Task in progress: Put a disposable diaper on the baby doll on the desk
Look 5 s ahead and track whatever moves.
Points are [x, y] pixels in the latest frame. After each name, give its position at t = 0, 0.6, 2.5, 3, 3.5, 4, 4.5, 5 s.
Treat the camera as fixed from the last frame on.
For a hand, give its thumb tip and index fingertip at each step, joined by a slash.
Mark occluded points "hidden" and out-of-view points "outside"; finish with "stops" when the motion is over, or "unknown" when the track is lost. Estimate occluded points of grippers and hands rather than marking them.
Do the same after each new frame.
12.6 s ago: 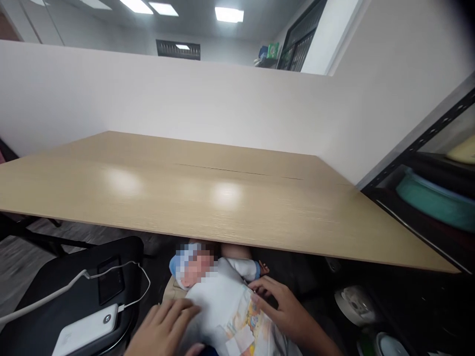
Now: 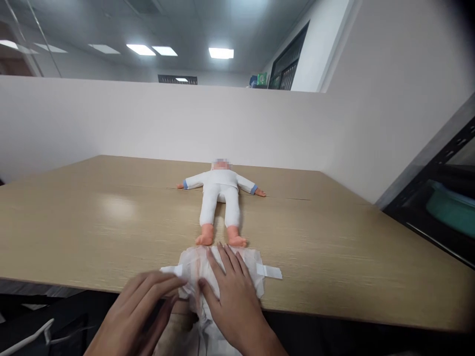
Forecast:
baby doll in white outfit: [220, 185] [220, 185] [218, 175] [218, 180] [217, 184] [218, 192] stops
white disposable diaper: [219, 292] [218, 285] [214, 208] [214, 208] [214, 208] [214, 208] [216, 204] [218, 186]
left hand: [173, 289]/[189, 268] [210, 232]/[235, 227] [226, 189]/[232, 177] [203, 211]/[210, 200] [184, 224]/[207, 211] [192, 216]/[206, 211] [204, 202]/[204, 204] [214, 168]/[211, 176]
right hand: [202, 278]/[206, 250] [204, 280]/[207, 250] [230, 197]/[233, 186] [242, 210]/[229, 200] [245, 221]/[231, 217] [245, 215]/[230, 214] [238, 211]/[230, 211] [230, 174]/[228, 180]

